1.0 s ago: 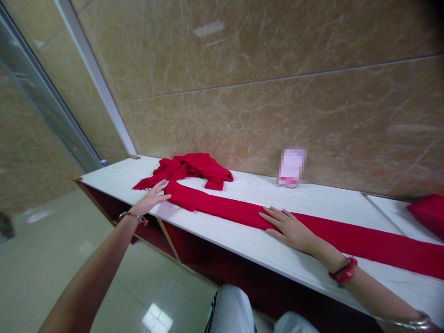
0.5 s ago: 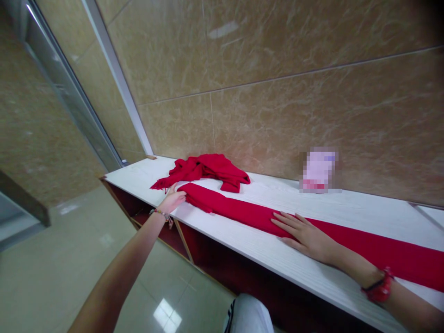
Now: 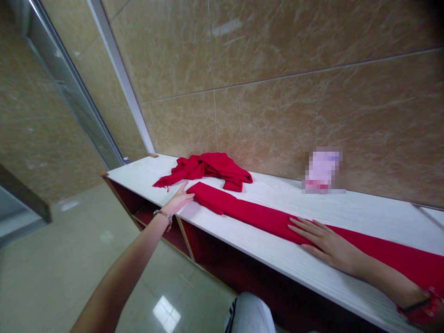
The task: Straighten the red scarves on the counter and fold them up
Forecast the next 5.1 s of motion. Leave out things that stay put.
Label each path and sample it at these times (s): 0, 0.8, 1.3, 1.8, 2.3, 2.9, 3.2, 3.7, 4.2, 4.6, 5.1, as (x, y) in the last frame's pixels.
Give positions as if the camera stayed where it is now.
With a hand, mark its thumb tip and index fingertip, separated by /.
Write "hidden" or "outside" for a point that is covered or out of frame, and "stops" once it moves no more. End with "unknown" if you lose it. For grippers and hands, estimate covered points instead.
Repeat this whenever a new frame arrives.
left hand: (195, 195)/(189, 181) (185, 186)/(185, 175) (193, 189)/(188, 179) (174, 189)/(173, 180) (171, 190)/(180, 180) (173, 193)/(184, 188) (214, 197)/(220, 189) (208, 198)/(212, 191) (182, 196)/(190, 193) (187, 197)/(192, 197) (191, 193)/(198, 189)

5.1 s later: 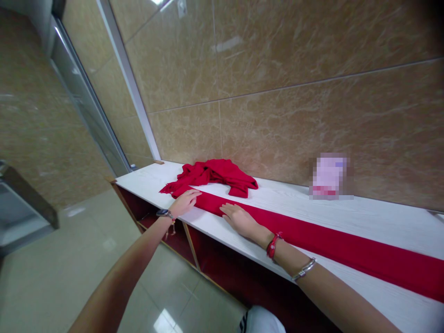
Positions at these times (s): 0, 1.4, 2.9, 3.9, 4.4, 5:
long red fringed scarf: (302, 234) (299, 232) (292, 224) (292, 223) (296, 224) (295, 225)
left hand: (197, 199)/(204, 194) (205, 200)/(205, 191) (376, 252)/(376, 238) (309, 231)/(314, 221) (348, 234)/(349, 224) (388, 257)/(398, 245)
right hand: (223, 215)/(219, 208) (234, 215)/(232, 205) outside outside/(419, 245) outside outside

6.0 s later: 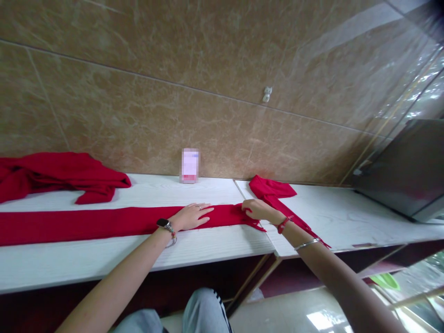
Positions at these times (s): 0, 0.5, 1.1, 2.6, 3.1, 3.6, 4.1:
right hand: (249, 211)/(243, 213) (249, 221)/(244, 224) (253, 223)/(250, 228) (253, 203)/(250, 205) (248, 205)/(245, 207) (240, 205)/(237, 207) (248, 203)/(243, 204)

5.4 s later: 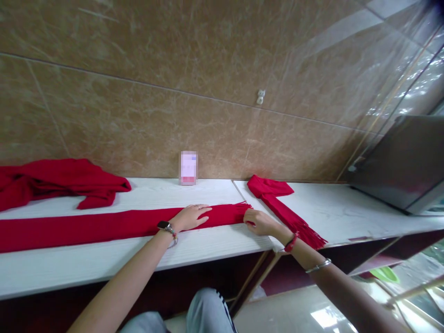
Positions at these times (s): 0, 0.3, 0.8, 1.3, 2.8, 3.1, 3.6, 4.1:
left hand: (208, 218)/(213, 210) (208, 218)/(213, 210) (210, 225)/(211, 221) (208, 219)/(211, 219) (207, 224)/(210, 224) (205, 222)/(210, 224) (204, 223)/(210, 225) (212, 233)/(218, 224)
right hand: (250, 223)/(246, 227) (267, 220)/(263, 222) (234, 220)/(231, 222) (232, 219)/(227, 218) (236, 220)/(233, 223) (236, 219)/(234, 221) (238, 222)/(235, 223) (246, 220)/(240, 223)

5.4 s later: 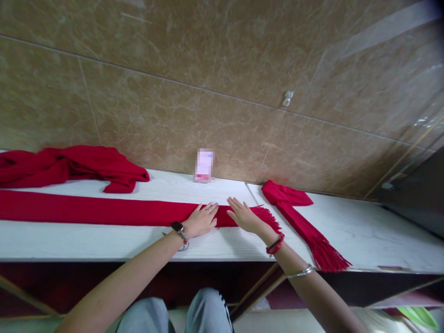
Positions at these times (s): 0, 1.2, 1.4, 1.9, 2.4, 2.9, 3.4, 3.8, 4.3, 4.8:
left hand: (217, 220)/(221, 208) (219, 221)/(220, 221) (217, 219)/(219, 221) (217, 224)/(219, 224) (216, 224)/(216, 227) (219, 224)/(225, 215) (216, 222)/(220, 208) (217, 223)/(217, 208) (217, 225)/(215, 208) (146, 226)/(148, 211)
right hand: (231, 214)/(227, 203) (234, 223)/(227, 218) (235, 223)/(228, 220) (236, 226)/(229, 222) (243, 226)/(234, 223) (231, 224)/(228, 210) (230, 216)/(232, 205) (248, 222)/(242, 218) (220, 213)/(218, 204) (219, 215)/(218, 207)

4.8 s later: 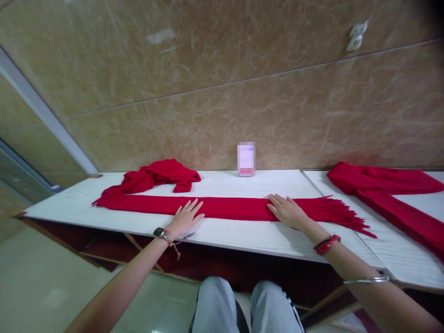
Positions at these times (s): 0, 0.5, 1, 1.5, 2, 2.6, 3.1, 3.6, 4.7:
left hand: (204, 216)/(203, 203) (216, 214)/(218, 204) (242, 216)/(244, 211) (238, 212)/(246, 209) (237, 217)/(243, 216) (240, 214)/(242, 214) (240, 212)/(240, 211) (240, 212)/(250, 209) (237, 219)/(248, 222)
right hand: (269, 206)/(266, 198) (273, 209)/(268, 201) (273, 213)/(263, 211) (273, 212)/(266, 211) (273, 216)/(266, 215) (279, 217)/(267, 212) (278, 212)/(271, 210) (280, 213)/(270, 210) (285, 219)/(269, 217)

